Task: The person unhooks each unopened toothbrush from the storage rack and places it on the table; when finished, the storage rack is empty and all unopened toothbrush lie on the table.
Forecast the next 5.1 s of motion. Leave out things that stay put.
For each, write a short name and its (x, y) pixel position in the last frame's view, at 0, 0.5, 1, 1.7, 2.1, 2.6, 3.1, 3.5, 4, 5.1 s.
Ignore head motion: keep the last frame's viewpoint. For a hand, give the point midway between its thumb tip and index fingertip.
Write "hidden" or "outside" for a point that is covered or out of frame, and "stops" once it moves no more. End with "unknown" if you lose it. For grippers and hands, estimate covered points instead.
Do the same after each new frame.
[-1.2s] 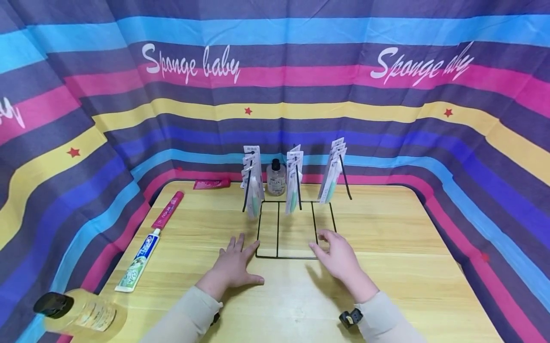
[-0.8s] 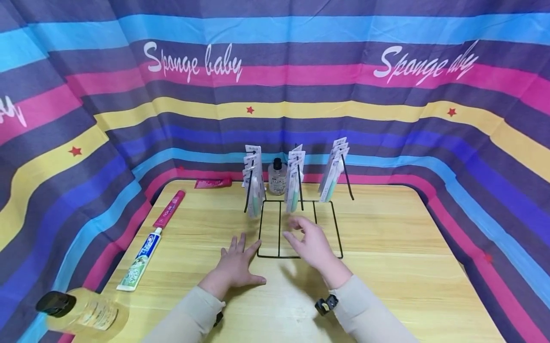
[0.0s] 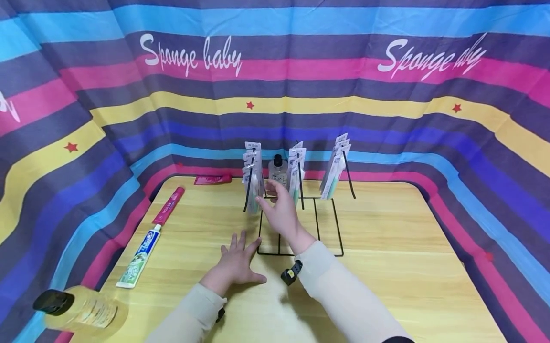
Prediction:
packaged green toothbrush: (255, 190) (255, 190) (253, 193) (257, 201) (272, 211) (310, 254) (361, 231) (359, 210) (352, 210) (350, 206)
right hand: (260, 190) (254, 191) (254, 197) (262, 203) (277, 215) (317, 254) (369, 226) (366, 205) (359, 206) (348, 209)

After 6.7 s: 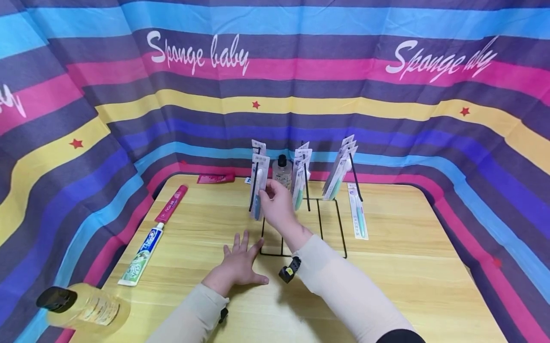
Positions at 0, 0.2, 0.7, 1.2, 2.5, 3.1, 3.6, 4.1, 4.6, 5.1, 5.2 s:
packaged blue toothbrush: (260, 188) (263, 194) (283, 247) (355, 246) (379, 212) stops
packaged purple toothbrush: (260, 150) (260, 150) (260, 150) (260, 150) (260, 150) (260, 150) (260, 150) (260, 150) (259, 164) (258, 183) (260, 187)
right hand: (257, 189) (263, 195) (288, 242) (358, 236) (386, 208) (386, 201) (314, 226) (261, 187) (259, 174) (257, 188) (259, 192)

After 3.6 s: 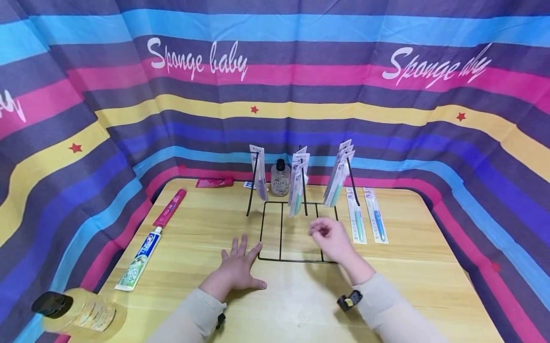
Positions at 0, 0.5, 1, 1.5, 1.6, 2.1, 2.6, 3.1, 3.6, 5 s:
packaged purple toothbrush: (260, 172) (260, 172) (258, 168) (256, 187) (258, 191) (276, 227) (349, 261) (400, 223) (403, 216) (399, 216)
right hand: (312, 230) (259, 191) (257, 178) (255, 191) (257, 196) (278, 232) (351, 257) (408, 223) (410, 213) (364, 206)

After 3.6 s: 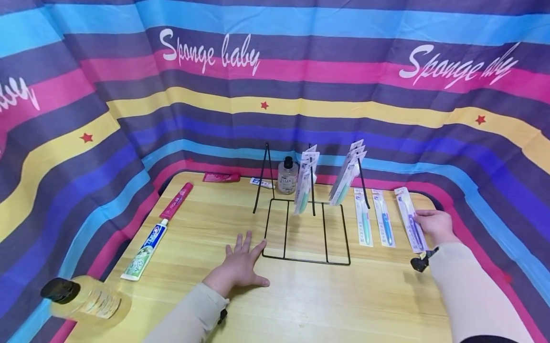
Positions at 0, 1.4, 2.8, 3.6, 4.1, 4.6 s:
packaged green toothbrush: (303, 186) (303, 186) (309, 195) (370, 249) (429, 246) (435, 233)
right hand: (419, 218) (372, 208) (312, 202) (375, 250) (435, 241) (439, 229)

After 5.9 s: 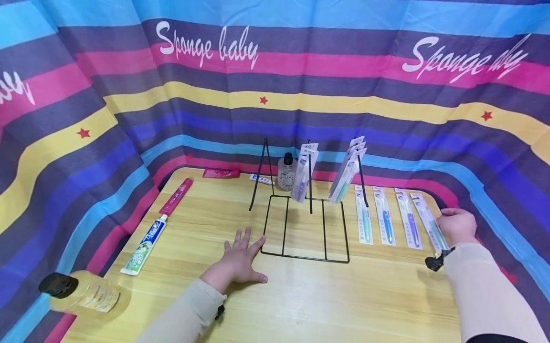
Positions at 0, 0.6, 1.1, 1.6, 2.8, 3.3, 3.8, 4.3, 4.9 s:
packaged purple toothbrush: (302, 176) (302, 176) (302, 176) (300, 179) (311, 227) (355, 275) (360, 316) (354, 319) (351, 319)
right hand: (445, 220) (438, 230) (365, 210) (308, 183) (319, 232) (362, 278) (367, 323) (363, 325) (362, 271)

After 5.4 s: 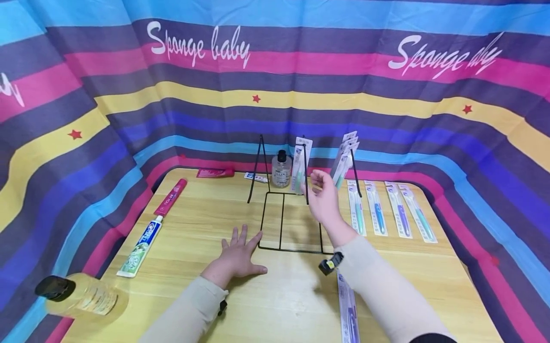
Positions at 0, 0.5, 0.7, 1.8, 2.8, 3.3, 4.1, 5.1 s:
packaged green toothbrush: (300, 166) (300, 165) (299, 169) (320, 212) (379, 299) stops
packaged green toothbrush: (343, 168) (343, 168) (343, 168) (343, 168) (343, 168) (343, 168) (343, 168) (339, 181)
right hand: (308, 180) (303, 174) (301, 176) (325, 223) (387, 300) (387, 301) (364, 188) (346, 184)

